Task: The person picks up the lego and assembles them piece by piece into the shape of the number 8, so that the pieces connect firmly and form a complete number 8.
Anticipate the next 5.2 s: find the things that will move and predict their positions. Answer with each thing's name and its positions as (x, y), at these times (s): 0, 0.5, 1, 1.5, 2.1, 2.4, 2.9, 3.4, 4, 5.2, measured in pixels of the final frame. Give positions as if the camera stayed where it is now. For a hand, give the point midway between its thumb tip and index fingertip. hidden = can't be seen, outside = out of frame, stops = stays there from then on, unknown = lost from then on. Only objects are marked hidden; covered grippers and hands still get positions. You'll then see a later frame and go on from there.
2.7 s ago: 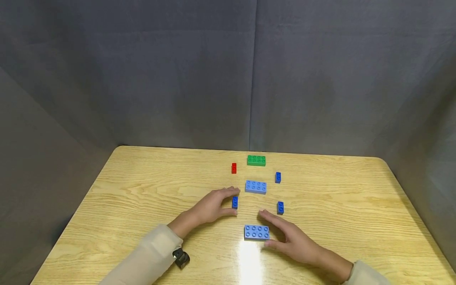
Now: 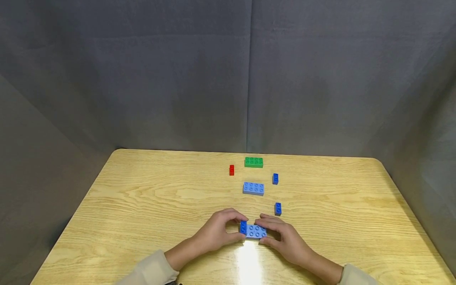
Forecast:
right hand: (256, 225) (257, 225) (257, 226) (257, 225) (257, 225) (256, 226) (256, 225) (256, 225) (266, 207) (277, 203)

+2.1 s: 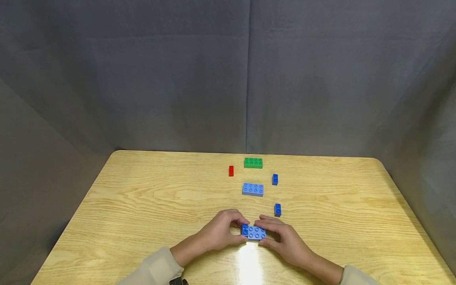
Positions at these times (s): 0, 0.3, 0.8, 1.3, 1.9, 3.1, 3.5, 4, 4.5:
right hand: (256, 226) (256, 227) (256, 227) (256, 227) (266, 208) (277, 204) stops

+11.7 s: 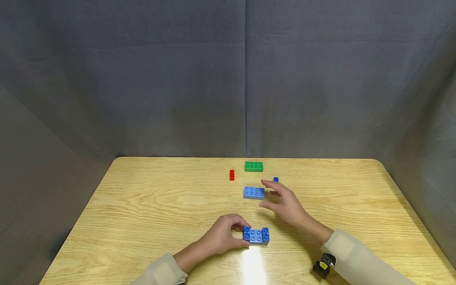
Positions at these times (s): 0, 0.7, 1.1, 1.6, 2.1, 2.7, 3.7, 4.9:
large light blue lego brick: (254, 193) (254, 193) (254, 193) (255, 193) (258, 194) (261, 204) (257, 233) (257, 232)
right hand: (259, 189) (256, 189) (256, 190) (257, 189) (259, 192) (263, 201) (258, 229) (258, 228)

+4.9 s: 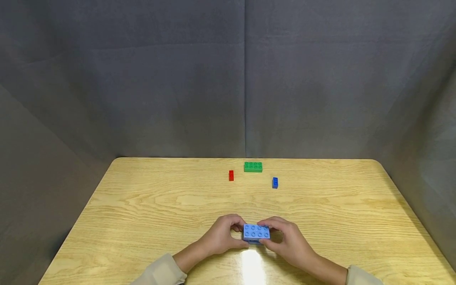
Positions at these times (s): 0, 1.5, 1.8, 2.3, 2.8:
left hand: (249, 233) (248, 233) (243, 223) (225, 183) unknown

